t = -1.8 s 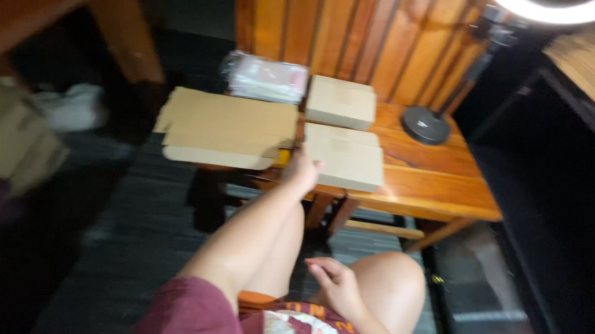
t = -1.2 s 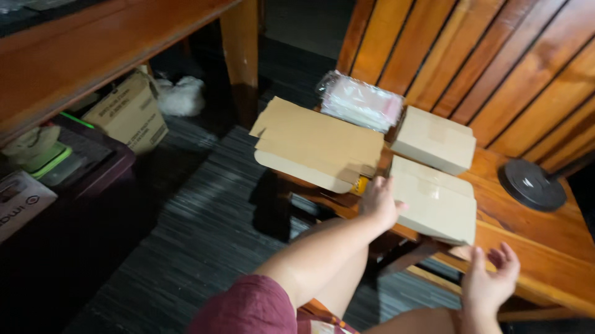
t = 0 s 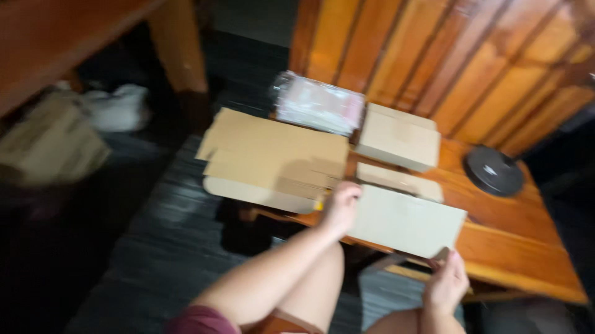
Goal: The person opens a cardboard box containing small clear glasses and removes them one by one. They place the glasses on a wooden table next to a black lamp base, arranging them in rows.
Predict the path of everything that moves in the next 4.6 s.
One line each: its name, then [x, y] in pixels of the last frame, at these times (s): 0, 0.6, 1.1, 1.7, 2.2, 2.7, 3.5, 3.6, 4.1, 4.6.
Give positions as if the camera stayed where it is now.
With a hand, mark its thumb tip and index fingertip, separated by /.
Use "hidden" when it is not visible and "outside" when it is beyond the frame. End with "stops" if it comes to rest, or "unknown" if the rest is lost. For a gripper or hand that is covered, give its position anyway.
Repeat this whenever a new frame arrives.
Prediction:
cardboard box of glasses with dividers: [402, 208] [399, 213] [397, 214] [398, 216] [398, 209] [403, 220] [419, 227] [422, 228] [424, 224] [404, 215]
left hand: [350, 199]/[361, 196] [380, 196]/[379, 179] [385, 185]/[392, 177] [383, 188]/[391, 176] [394, 204]/[396, 169] [403, 206]/[384, 186] [410, 229]/[398, 208] [407, 225]/[401, 190] [415, 223]/[404, 188] [390, 232]/[374, 203]
right hand: [454, 253]/[442, 250] [448, 266]/[438, 269] [451, 280]/[436, 264] [437, 271]/[440, 269] [441, 253]/[449, 260] [372, 276]/[412, 259] [453, 268]/[470, 271] [452, 270]/[464, 272] [393, 275]/[452, 260] [423, 269]/[444, 241]

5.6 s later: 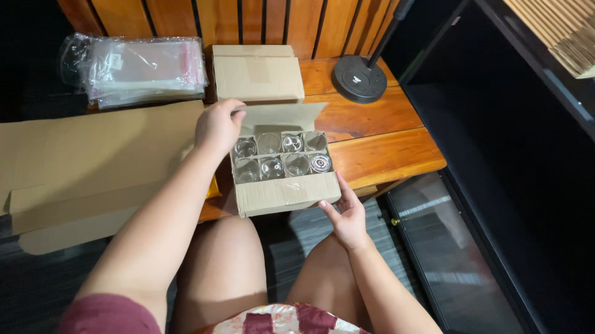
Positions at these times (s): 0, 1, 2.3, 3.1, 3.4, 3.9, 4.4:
cardboard box of glasses with dividers: [283, 167] [269, 157] [268, 157] [268, 156] [268, 156] [270, 164] [271, 164]
left hand: [242, 114]/[243, 106] [220, 87]/[216, 75] [231, 185]/[221, 176] [224, 189]/[223, 181] [210, 190]/[220, 186] [263, 275]/[256, 280] [269, 274]/[266, 275]
right hand: [319, 203]/[338, 173] [301, 190]/[319, 164] [316, 179]/[328, 166] [323, 168]/[321, 164] [340, 181]/[330, 164] [322, 240]/[329, 236] [315, 243]/[314, 241]

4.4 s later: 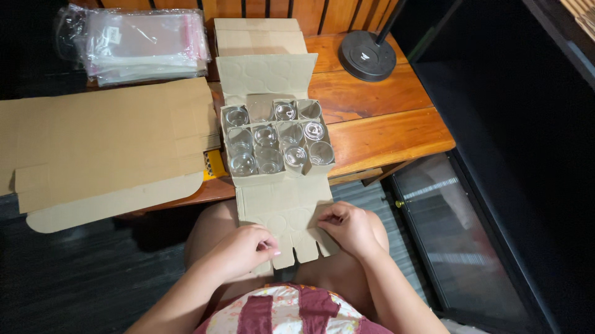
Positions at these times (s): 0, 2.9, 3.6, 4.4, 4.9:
left hand: [277, 252]/[274, 254] [253, 203]/[262, 221] [293, 172]/[292, 153] [292, 169]/[287, 145] [293, 170]/[288, 146]
right hand: [322, 223]/[321, 221] [354, 181]/[348, 179] [336, 168]/[343, 151] [299, 170]/[304, 142] [297, 174]/[304, 145]

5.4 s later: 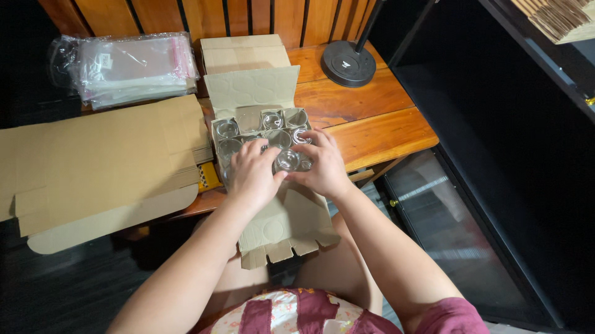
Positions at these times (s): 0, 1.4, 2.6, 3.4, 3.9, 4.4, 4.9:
small clear glass: [288, 161] [362, 136] [394, 93] [392, 84] stops
left hand: [282, 174]/[277, 152] [368, 148]/[354, 128] [399, 101]/[393, 86] [401, 98]/[390, 84] [352, 89]/[348, 77] [352, 88]/[349, 81] [359, 87]/[356, 77]
right hand: [286, 179]/[292, 150] [357, 151]/[385, 128] [386, 96]/[404, 86] [387, 88]/[403, 79] [397, 89]/[417, 76] stops

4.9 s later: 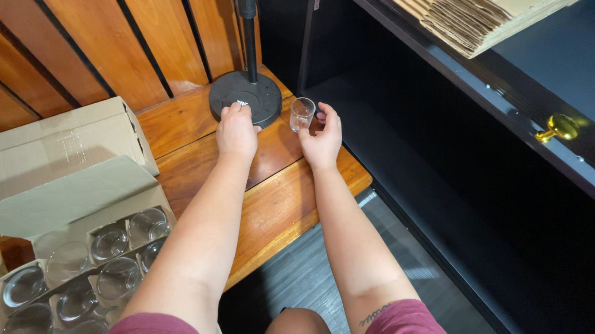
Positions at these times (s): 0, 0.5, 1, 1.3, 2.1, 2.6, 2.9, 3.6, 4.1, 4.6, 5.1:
small clear glass: [169, 293] [169, 293] [169, 293] [169, 293] [169, 293] [169, 293] [169, 291] [176, 284] [176, 283] [176, 283] [167, 282]
left hand: [259, 130]/[250, 119] [246, 181]/[238, 175] outside outside outside outside outside/[126, 318] [149, 325]/[143, 296] [149, 328]/[139, 297] [149, 325]/[142, 293] [134, 315]/[128, 284]
right hand: [303, 130]/[319, 104] [330, 134]/[325, 136] [225, 302]/outside outside outside [193, 306]/[184, 274] [163, 324]/[170, 279] [167, 326]/[178, 269] [171, 321]/[174, 271] [170, 322]/[171, 268] [152, 321]/[160, 267]

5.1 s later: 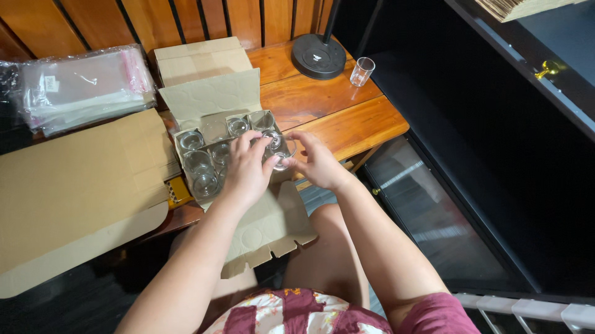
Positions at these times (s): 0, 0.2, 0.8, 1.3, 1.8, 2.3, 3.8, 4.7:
small clear glass: [282, 152] [286, 142] [302, 144] [336, 133] [349, 105] [352, 85] [347, 73] [347, 70]
left hand: [274, 156]/[269, 141] [278, 149]/[272, 130] [296, 148]/[284, 133] [335, 141]/[324, 125] [349, 115]/[344, 106] [351, 96]/[343, 85] [351, 85]/[342, 81] [233, 137]/[227, 125]
right hand: [283, 163]/[286, 136] [284, 157]/[288, 127] [303, 156]/[310, 126] [326, 146]/[346, 117] [343, 116]/[359, 100] [346, 92]/[361, 79] [341, 85]/[353, 78] [341, 106]/[342, 101]

